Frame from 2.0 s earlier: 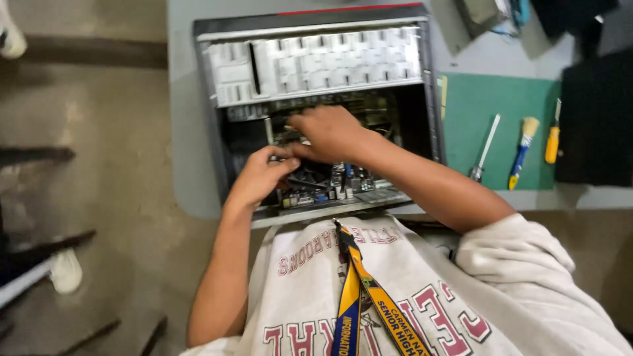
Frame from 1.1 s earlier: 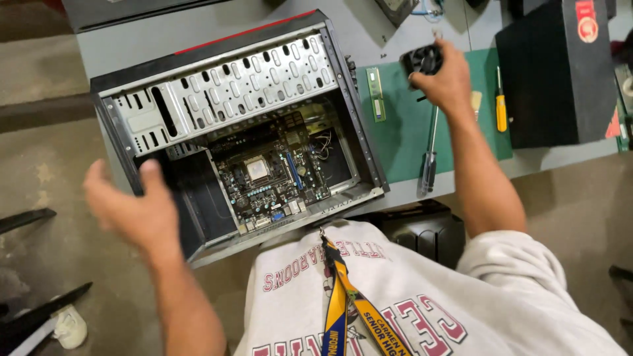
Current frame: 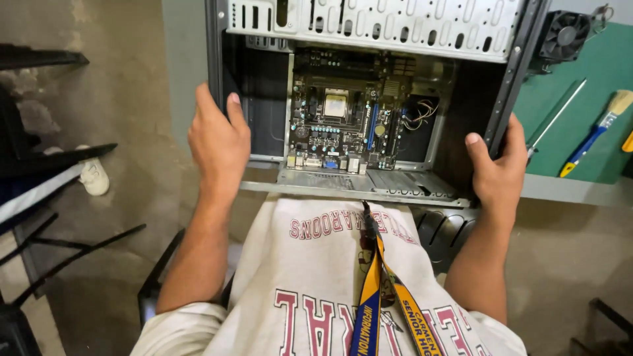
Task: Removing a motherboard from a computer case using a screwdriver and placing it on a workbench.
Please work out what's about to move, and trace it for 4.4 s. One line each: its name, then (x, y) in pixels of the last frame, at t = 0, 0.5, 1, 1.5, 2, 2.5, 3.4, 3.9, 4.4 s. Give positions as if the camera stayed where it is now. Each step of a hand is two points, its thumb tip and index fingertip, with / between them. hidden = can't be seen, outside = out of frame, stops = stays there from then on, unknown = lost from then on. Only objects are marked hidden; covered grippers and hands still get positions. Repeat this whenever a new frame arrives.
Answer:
screwdriver with clear and black handle: (542, 135) (542, 135) (542, 135) (542, 135) outside (594, 165) (475, 100) (477, 98) (475, 107)
left hand: (230, 97)/(211, 86) (240, 99)/(202, 74) (238, 101)/(203, 76) (233, 75)/(190, 38) (276, 2)/outside (466, 121)/(504, 87) (434, 99)/(440, 98) (427, 94)/(428, 105) (428, 98)/(424, 109)
right hand: (470, 134)/(501, 105) (491, 119)/(526, 98) (406, 126)/(408, 122) (507, 167)/(528, 170) (626, 241)/outside outside (517, 72)/(497, 74) (513, 69)/(526, 69) (503, 95)/(522, 89)

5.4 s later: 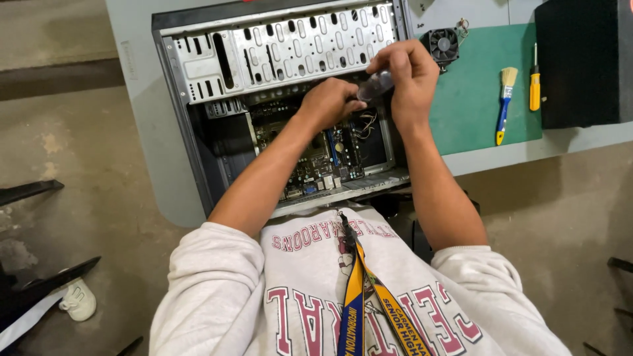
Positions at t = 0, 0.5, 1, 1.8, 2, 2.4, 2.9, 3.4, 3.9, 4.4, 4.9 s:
screwdriver with clear and black handle: (367, 90) (368, 91) (368, 88) (411, 78) (418, 76) (347, 92) (348, 102) (349, 98) (345, 101) (343, 100) (339, 100)
left hand: (361, 105)/(354, 112) (369, 109)/(362, 95) (361, 103)/(351, 112) (340, 112)/(348, 108) (327, 111)/(333, 116) (334, 105)/(339, 97) (345, 110)/(342, 118) (344, 110)/(338, 119) (341, 113)/(335, 118) (336, 111)/(334, 117) (347, 111)/(339, 108)
right hand: (390, 54)/(382, 62) (365, 63)/(388, 35) (373, 68)/(397, 39) (443, 43)/(439, 46) (471, 39)/(459, 46) (371, 68)/(359, 73) (366, 74)/(355, 81) (358, 77)/(360, 73) (338, 93)/(349, 75) (343, 93)/(340, 81) (320, 92)/(329, 83)

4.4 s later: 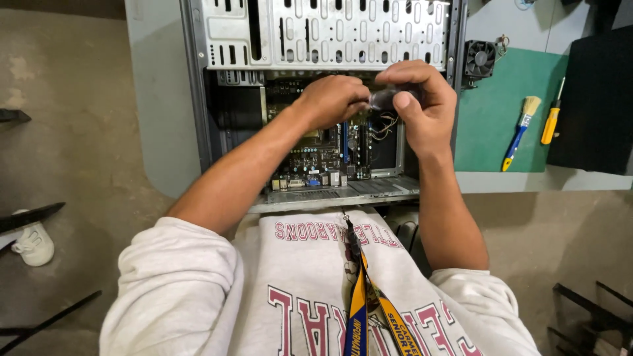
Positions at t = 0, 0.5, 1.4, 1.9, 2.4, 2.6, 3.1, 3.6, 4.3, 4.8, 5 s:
screwdriver with clear and black handle: (379, 99) (375, 98) (378, 97) (424, 110) (354, 117) (344, 115) (294, 85) (276, 82) (275, 76) (267, 85) (267, 76)
left hand: (362, 106)/(359, 112) (374, 109)/(367, 103) (365, 110)/(364, 111) (337, 81)/(342, 96) (279, 73)/(284, 113) (268, 74)/(272, 120) (275, 100)/(282, 91) (271, 99)/(274, 103) (274, 98)/(271, 103) (275, 101)/(266, 111) (270, 98)/(260, 116)
right hand: (395, 97)/(389, 81) (367, 90)/(377, 81) (378, 87)/(390, 69) (442, 87)/(457, 79) (407, 102)/(425, 80) (415, 90)/(429, 66) (274, 70)/(293, 62) (247, 78)/(264, 74) (244, 79)/(266, 68) (282, 106)/(259, 111) (252, 93)/(265, 69)

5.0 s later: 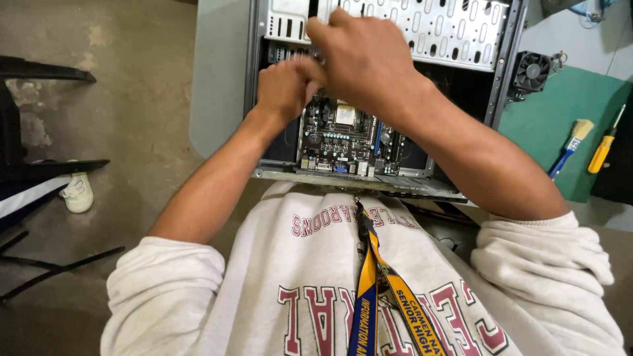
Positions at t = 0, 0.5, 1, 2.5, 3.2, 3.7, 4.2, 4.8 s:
screwdriver with clear and black handle: (316, 54) (316, 59) (312, 59) (318, 61) (372, 77) (520, 150) (436, 174) (443, 182)
left hand: (315, 80)/(302, 95) (326, 85)/(310, 84) (316, 77)/(301, 93) (321, 80)/(307, 87) (303, 65)/(311, 69) (369, 94)/(361, 117) (415, 171)/(423, 173) (425, 179)/(429, 181)
right hand: (302, 65)/(318, 42) (312, 61)/(314, 47) (299, 72)/(297, 37) (304, 74)/(311, 45) (385, 54)/(394, 40) (538, 139)/(537, 144) (458, 165)/(460, 163) (463, 171)/(464, 172)

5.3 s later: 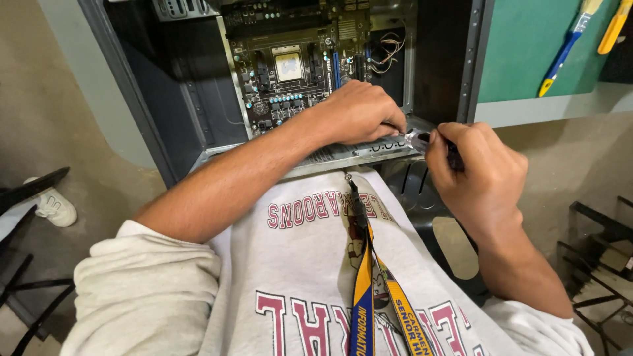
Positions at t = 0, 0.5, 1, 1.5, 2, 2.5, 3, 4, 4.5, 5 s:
screwdriver with clear and black handle: (418, 139) (416, 141) (418, 131) (415, 135) (410, 126) (411, 141) (406, 138) (404, 141) (404, 136) (411, 136)
left hand: (397, 134)/(403, 134) (396, 132)/(402, 135) (390, 128)/(387, 133) (386, 130)/(382, 135) (387, 122)/(379, 127) (383, 134)/(382, 141) (382, 130)/(380, 133) (376, 132)/(379, 139) (384, 138)/(380, 125) (385, 137)/(396, 124)
right hand: (442, 131)/(442, 133) (426, 148)/(448, 125) (425, 157)/(461, 126) (450, 174)/(421, 158) (436, 140)/(483, 122) (459, 190)/(417, 165) (420, 161)/(432, 146) (419, 185)/(399, 158) (415, 178)/(418, 143) (412, 166)/(430, 125)

